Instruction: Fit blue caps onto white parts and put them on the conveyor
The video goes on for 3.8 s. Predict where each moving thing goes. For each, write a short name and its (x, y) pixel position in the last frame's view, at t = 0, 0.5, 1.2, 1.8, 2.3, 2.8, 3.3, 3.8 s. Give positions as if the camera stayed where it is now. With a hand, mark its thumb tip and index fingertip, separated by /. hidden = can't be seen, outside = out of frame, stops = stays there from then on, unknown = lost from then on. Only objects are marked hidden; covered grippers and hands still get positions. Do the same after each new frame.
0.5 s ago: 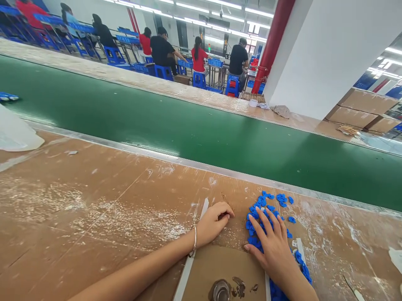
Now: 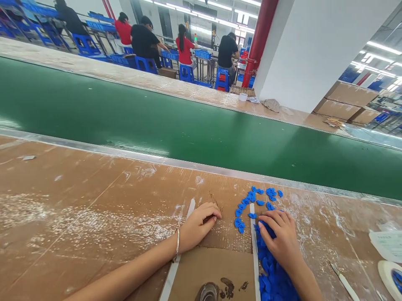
pile of blue caps: (271, 259) (262, 225) stops
blue cap: hidden (254, 200) (248, 225) (240, 231) (240, 236) (241, 238) stops
left hand: (215, 217)/(221, 223) (214, 218)/(220, 224) (246, 224)/(246, 221) (243, 229)/(237, 228) (236, 234)/(238, 233) (233, 242)/(245, 239) (238, 242)/(241, 240) (236, 238)/(241, 237)
right hand: (262, 224)/(258, 220) (255, 201)/(249, 201) (249, 230)/(249, 219) (244, 239)/(244, 227) (243, 245)/(244, 234) (245, 249)/(246, 237) (243, 248)/(244, 243) (243, 247)/(240, 247)

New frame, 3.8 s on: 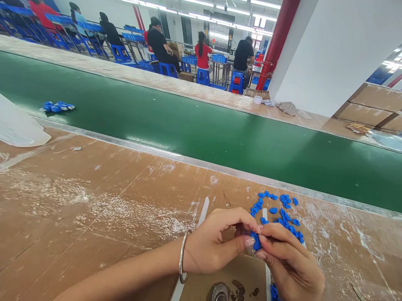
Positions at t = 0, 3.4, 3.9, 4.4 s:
blue cap: (256, 242) (240, 218) (240, 224) (242, 225)
left hand: (254, 240)/(259, 240) (240, 225)/(254, 192) (238, 224)/(248, 188) (244, 228)/(252, 187)

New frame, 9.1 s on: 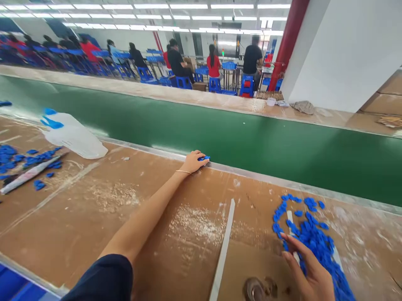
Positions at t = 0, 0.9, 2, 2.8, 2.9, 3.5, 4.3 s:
bunch of blue and white parts: (203, 159) (207, 239) stops
blue cap: (285, 243) outside (240, 288) hidden hidden hidden hidden
white part with blue top: hidden (242, 280) (235, 294) (192, 196) stops
left hand: (208, 161)/(206, 160) (247, 292)/(252, 273) outside/(244, 292) (214, 207)/(219, 203) (222, 216)/(226, 210) (211, 211)/(222, 212) (224, 231)/(231, 223)
right hand: (288, 255)/(285, 240) outside/(275, 286) outside/(243, 296) (279, 228)/(276, 230) (278, 230)/(277, 232) (282, 243)/(282, 243) (294, 242)/(283, 233)

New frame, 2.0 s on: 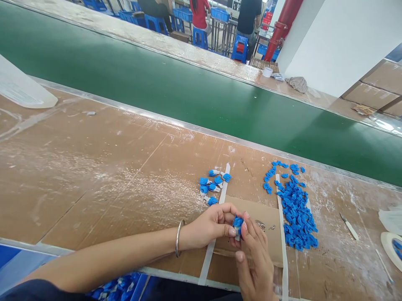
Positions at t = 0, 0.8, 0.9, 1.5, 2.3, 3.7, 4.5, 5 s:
white part with blue top: (237, 227) (182, 157) stops
white part with blue top: hidden hidden hidden hidden (218, 179) (237, 225) (233, 218) (204, 187)
blue cap: hidden (268, 189) (268, 189) (268, 193) (273, 187) (254, 232) hidden hidden
left hand: (242, 237)/(242, 226) (209, 168)/(214, 164) (217, 176)/(220, 171) (206, 171)/(216, 173) (222, 186)/(228, 179) (240, 233)/(246, 209) (238, 222)/(238, 203) (192, 164)/(196, 164)
right hand: (243, 252)/(243, 228) (266, 186)/(263, 188) (266, 187)/(264, 189) (269, 196)/(267, 196) (277, 195)/(268, 190) (256, 240)/(258, 226) (254, 221)/(247, 208) (267, 178)/(263, 178)

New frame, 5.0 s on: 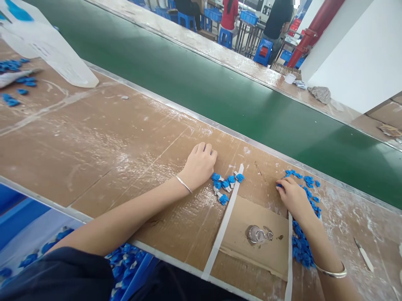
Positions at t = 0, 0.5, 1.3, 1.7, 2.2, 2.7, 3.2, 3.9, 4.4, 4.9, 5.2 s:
white part with blue top: (220, 179) (202, 155) stops
white part with blue top: (239, 177) (240, 178) (250, 223) (252, 235) (248, 231) (215, 196) (189, 169) stops
white part with blue top: hidden hidden hidden hidden hidden hidden hidden (233, 184) (241, 193) (247, 208) (249, 216)
blue cap: (279, 186) (287, 199) (269, 243) (261, 238) (251, 230) hidden hidden hidden hidden hidden hidden
blue cap: hidden hidden hidden hidden hidden hidden hidden hidden hidden (269, 236) (260, 238)
left hand: (209, 159)/(212, 159) (238, 181)/(241, 179) (254, 220)/(255, 214) (254, 229)/(256, 223) (252, 226)/(251, 226) (212, 158)/(215, 158) (230, 180)/(233, 177) (234, 187)/(235, 183) (242, 197)/(248, 192) (249, 217)/(252, 204) (251, 224)/(254, 211)
right hand: (280, 185)/(275, 185) (282, 191)/(279, 193) (270, 250)/(272, 238) (265, 248)/(267, 236) (253, 250)/(251, 233) (290, 190)/(286, 189) (291, 188)/(285, 187) (282, 205)/(273, 197) (289, 209)/(276, 197) (275, 242)/(267, 224) (266, 247)/(260, 229)

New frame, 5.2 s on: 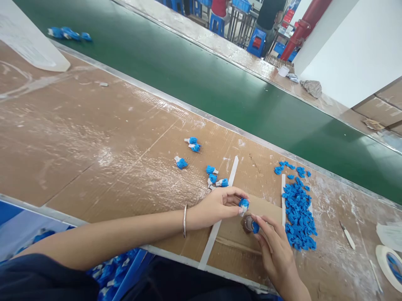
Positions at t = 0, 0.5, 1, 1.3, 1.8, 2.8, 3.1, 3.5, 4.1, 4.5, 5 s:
white part with blue top: (244, 206) (246, 220) (244, 224) (216, 156) (194, 153) (194, 153) (194, 153) (194, 153) (194, 153) (194, 153) hidden
white part with blue top: hidden hidden hidden hidden hidden (215, 166) (230, 179) (244, 211) (244, 224) (240, 196) hidden
blue cap: (255, 227) (258, 225) (247, 224) hidden hidden hidden hidden hidden hidden hidden hidden
blue cap: hidden hidden hidden hidden hidden (276, 199) (262, 225) (260, 232) (248, 228) hidden hidden
left hand: (247, 214)/(249, 202) (250, 232)/(248, 213) (245, 231)/(239, 219) (207, 164)/(218, 162) (213, 167)/(210, 170) (215, 166)/(221, 164) (236, 184)/(235, 185) (248, 219)/(249, 196) (248, 235)/(244, 214) (238, 200)/(247, 186) (208, 159)/(211, 161)
right hand: (261, 235)/(255, 218) (258, 234)/(266, 217) (252, 245)/(248, 222) (287, 197)/(282, 192) (282, 206)/(268, 194) (278, 198)/(273, 200) (265, 228)/(257, 214) (260, 238)/(262, 222) (250, 232)/(247, 225) (270, 203)/(263, 194) (275, 179)/(273, 179)

